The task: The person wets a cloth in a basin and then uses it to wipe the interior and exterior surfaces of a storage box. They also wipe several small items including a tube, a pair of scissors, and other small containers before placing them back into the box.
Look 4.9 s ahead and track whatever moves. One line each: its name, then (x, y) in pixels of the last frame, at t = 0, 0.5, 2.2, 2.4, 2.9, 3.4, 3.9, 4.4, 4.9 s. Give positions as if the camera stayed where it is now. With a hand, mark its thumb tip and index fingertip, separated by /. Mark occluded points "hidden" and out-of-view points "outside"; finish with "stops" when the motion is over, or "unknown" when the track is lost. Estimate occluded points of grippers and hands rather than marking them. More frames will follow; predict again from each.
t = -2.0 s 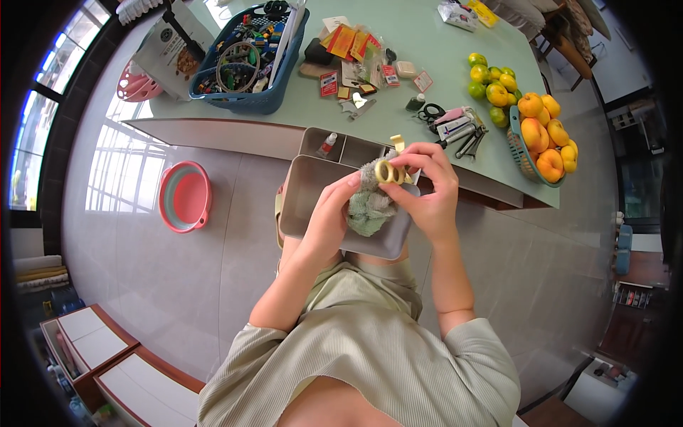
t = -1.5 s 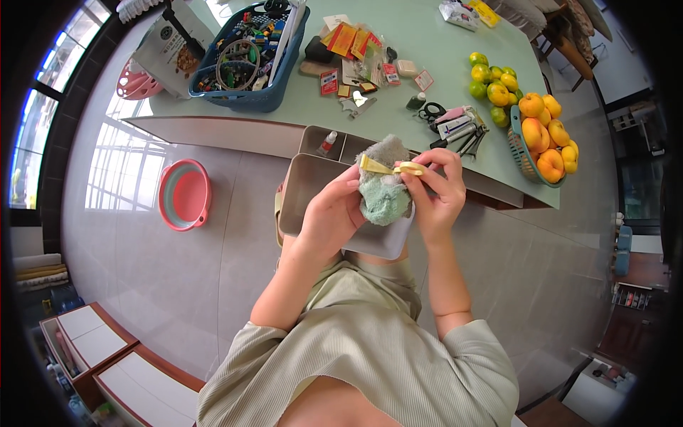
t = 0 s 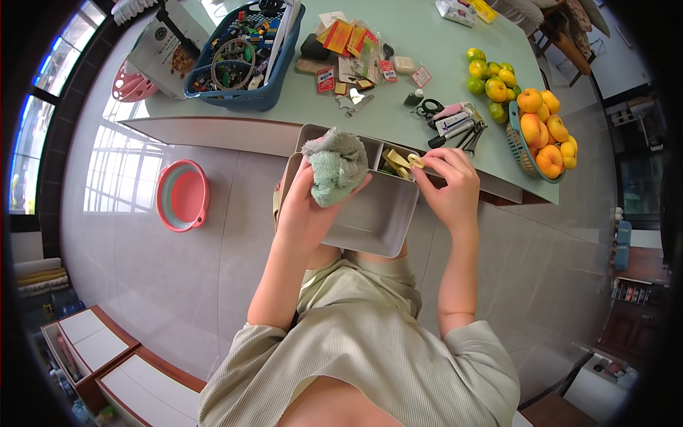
gray-green cloth: (336, 167) (349, 168) (363, 179) (353, 187) (351, 187) (331, 190) (350, 193) (352, 194) (347, 200)
small metal clipper: hidden hidden (379, 150) (364, 163) (361, 168) (356, 192) (350, 165) (350, 162) (363, 174)
left hand: (313, 162)/(329, 140) (314, 155)/(348, 143) (355, 177)/(363, 152) (347, 179)/(351, 151) (340, 178)/(347, 149) (307, 169)/(321, 160) (344, 177)/(346, 155) (354, 181)/(354, 176) (356, 193)/(352, 183)
right hand: (419, 169)/(424, 163) (405, 140)/(406, 136) (386, 149)/(387, 146) (372, 160)/(369, 157) (364, 170)/(362, 165) (362, 197)/(366, 191) (361, 199)/(358, 193) (363, 197)/(365, 195) (369, 177)/(370, 170)

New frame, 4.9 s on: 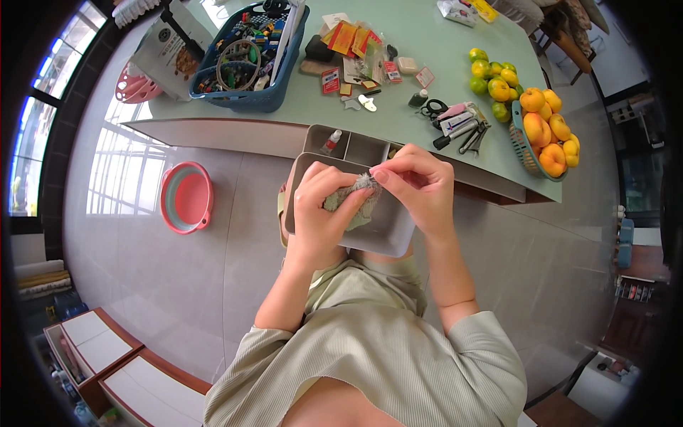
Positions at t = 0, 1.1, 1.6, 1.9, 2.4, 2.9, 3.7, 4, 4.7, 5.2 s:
gray-green cloth: (354, 200) (300, 166) (315, 165) (321, 161) (341, 158) (353, 173) (336, 179) (319, 176) (294, 165) (316, 163)
small metal clipper: (370, 174) (316, 130) hidden hidden hidden hidden hidden hidden hidden hidden
black tweezers: (371, 92) (371, 92) (372, 94) (372, 95) (380, 87) (372, 169) (363, 181) (349, 171) (350, 138) (356, 135)
left hand: (363, 192)/(359, 183) (301, 149)/(300, 144) (317, 148)/(321, 143) (325, 143)/(330, 138) (340, 136)/(348, 128) (353, 153)/(359, 143) (323, 155)/(336, 145) (306, 154)/(316, 139) (290, 145)/(297, 135) (305, 142)/(314, 132)
right hand: (376, 177)/(377, 170) (324, 132)/(327, 123) (379, 99)/(377, 94) (380, 102)/(375, 96) (386, 96)/(388, 89) (376, 178)/(377, 164) (371, 201)/(368, 178) (369, 187)/(367, 173) (351, 139)/(347, 131) (355, 135)/(350, 124)

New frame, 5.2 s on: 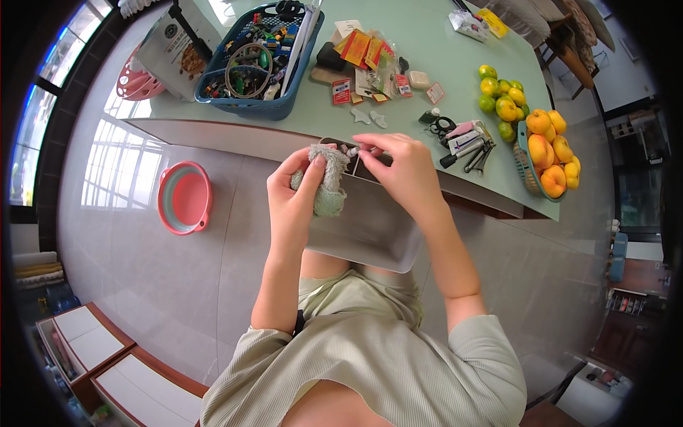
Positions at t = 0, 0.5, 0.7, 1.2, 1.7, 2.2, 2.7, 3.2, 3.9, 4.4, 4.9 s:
gray-green cloth: (328, 180) (385, 195) (392, 193) (383, 174) (389, 209) (380, 215) (379, 211) (376, 214) (372, 200) (366, 191) (369, 189)
small green bottle with white cap: (429, 116) (429, 116) (429, 116) (436, 111) (404, 181) (402, 196) (395, 180) (395, 180) (387, 194) (423, 183) (407, 182)
left hand: (318, 158)/(327, 148) (381, 171)/(392, 163) (390, 168)/(401, 163) (368, 160)/(382, 153) (397, 188)/(400, 181) (384, 187)/(403, 185) (397, 199)/(395, 185) (367, 178)/(386, 187) (363, 170)/(367, 191) (365, 171)/(356, 186) (361, 162)/(374, 172)
right hand: (368, 152)/(363, 141) (438, 124)/(441, 111) (434, 119)/(438, 107) (452, 110)/(449, 104) (405, 175)/(403, 170) (399, 175)/(392, 175) (397, 167)/(393, 163) (406, 170)/(406, 163) (382, 208)/(399, 196) (428, 171)/(442, 177) (409, 175)/(423, 178)

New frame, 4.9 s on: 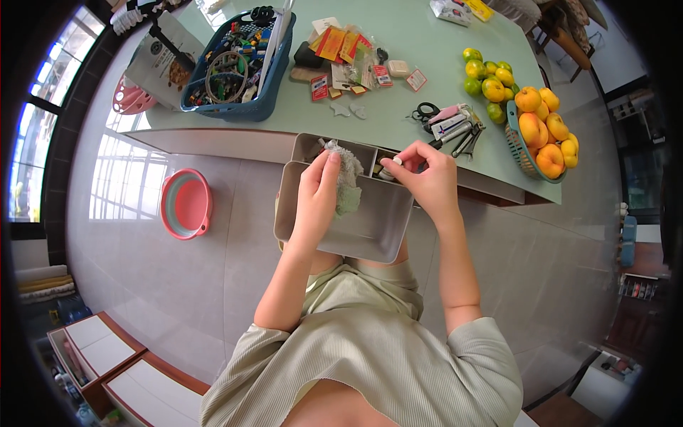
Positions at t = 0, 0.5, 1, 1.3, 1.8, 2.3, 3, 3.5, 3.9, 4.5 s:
gray-green cloth: (346, 179) (342, 178) (320, 161) (301, 135) (297, 135) (296, 143) (327, 166) (360, 179) (364, 195) (351, 202)
flat shiny metal piece: (357, 111) (357, 111) (357, 111) (355, 109) (355, 108) (369, 124) (385, 142) (374, 153) (381, 158) hidden
left hand: (333, 153)/(350, 162) (330, 148)/(350, 162) (305, 131)/(328, 134) (287, 107)/(310, 111) (276, 106)/(301, 104) (275, 114)/(303, 114) (307, 142)/(338, 131) (358, 161)/(364, 145) (372, 183)/(375, 155) (352, 171)/(369, 173)
right hand: (387, 163)/(403, 164) (395, 156)/(399, 154) (376, 121)/(378, 115) (363, 121)/(365, 108) (367, 120)/(367, 115) (381, 136)/(382, 127) (404, 149)/(396, 140) (386, 164)/(389, 138) (387, 173)/(396, 143) (371, 194)/(383, 153)

